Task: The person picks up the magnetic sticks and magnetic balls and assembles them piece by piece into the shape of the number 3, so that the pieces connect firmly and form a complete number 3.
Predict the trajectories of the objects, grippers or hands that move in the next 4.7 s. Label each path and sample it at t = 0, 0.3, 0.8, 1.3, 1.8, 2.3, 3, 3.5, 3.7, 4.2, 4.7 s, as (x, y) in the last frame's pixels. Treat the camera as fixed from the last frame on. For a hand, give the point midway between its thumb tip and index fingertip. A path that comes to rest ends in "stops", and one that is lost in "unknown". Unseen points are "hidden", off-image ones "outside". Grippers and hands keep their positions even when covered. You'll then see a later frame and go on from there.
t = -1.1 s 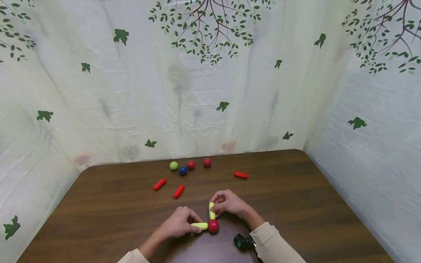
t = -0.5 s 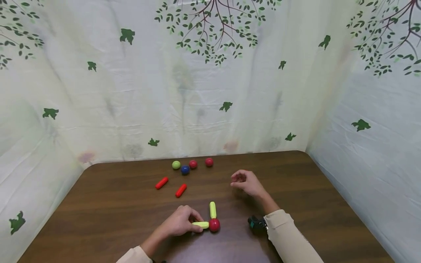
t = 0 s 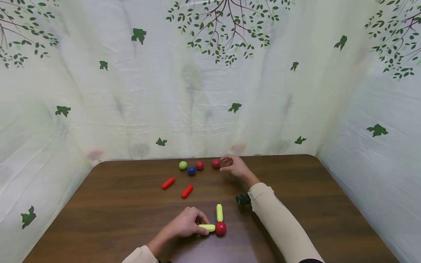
red magnetic ball: (216, 164) (215, 164) (216, 166) (215, 171) (219, 184) (219, 194) (218, 198) stops
right hand: (215, 165) (209, 164) (208, 167) (207, 169) (212, 183) (213, 193) (211, 197) (210, 197) (210, 197) (223, 185) (241, 174)

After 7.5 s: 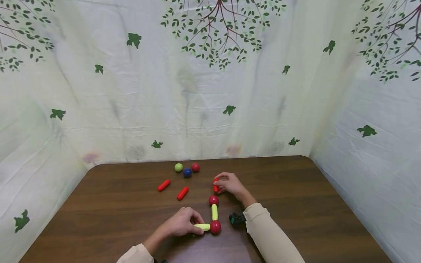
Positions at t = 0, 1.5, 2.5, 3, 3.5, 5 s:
red magnetic ball: (195, 167) (195, 167) (195, 167) (195, 167) (202, 170) (215, 174)
right hand: (208, 181) (205, 184) (194, 166) (191, 168) (196, 170) (207, 173)

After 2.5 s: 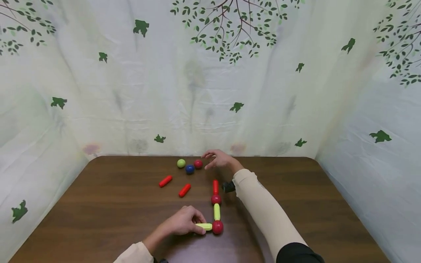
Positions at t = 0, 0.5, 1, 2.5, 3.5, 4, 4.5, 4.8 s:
red magnetic ball: (198, 164) (198, 164) (206, 167) (219, 172) (216, 176) stops
right hand: (198, 163) (195, 165) (200, 168) (211, 171) (209, 175) (208, 177) (208, 176) (212, 176)

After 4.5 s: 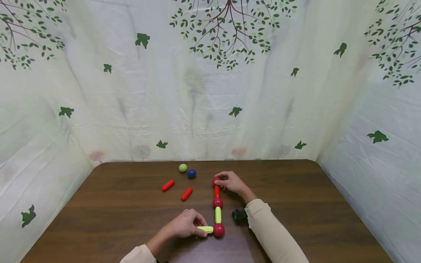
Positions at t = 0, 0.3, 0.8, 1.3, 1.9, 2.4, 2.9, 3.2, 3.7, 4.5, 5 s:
red magnetic stick: (187, 194) (187, 194) (187, 194) (187, 194) (187, 194) (187, 194) (187, 194) (187, 194) (188, 195) (197, 184) (204, 180)
left hand: (202, 234) (201, 234) (202, 233) (202, 233) (201, 233) (199, 225) (185, 197) (184, 192) (181, 196) (192, 185) (198, 181)
right hand: (209, 180) (213, 179) (213, 188) (210, 191) stops

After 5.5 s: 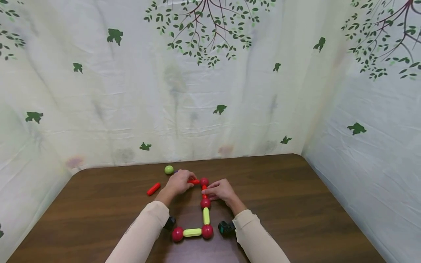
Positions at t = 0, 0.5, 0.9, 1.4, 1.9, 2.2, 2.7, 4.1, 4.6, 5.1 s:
blue magnetic ball: (176, 172) (176, 172) (176, 172) (176, 172) (179, 175) (178, 179) (179, 182) (181, 185) stops
left hand: (189, 183) (189, 183) (185, 182) (171, 175) (176, 176) (176, 180) (176, 183) (176, 184) (177, 184) (166, 182)

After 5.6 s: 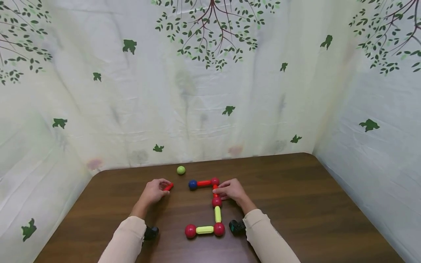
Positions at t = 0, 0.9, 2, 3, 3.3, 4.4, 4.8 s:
red magnetic stick: (168, 188) (173, 194) (200, 203) (206, 203) stops
green magnetic ball: (181, 170) (181, 170) (181, 170) (181, 170) (181, 170) (179, 172) (175, 180)
left hand: (164, 188) (169, 197) (197, 204) (200, 200) (189, 186) (176, 173) (172, 179)

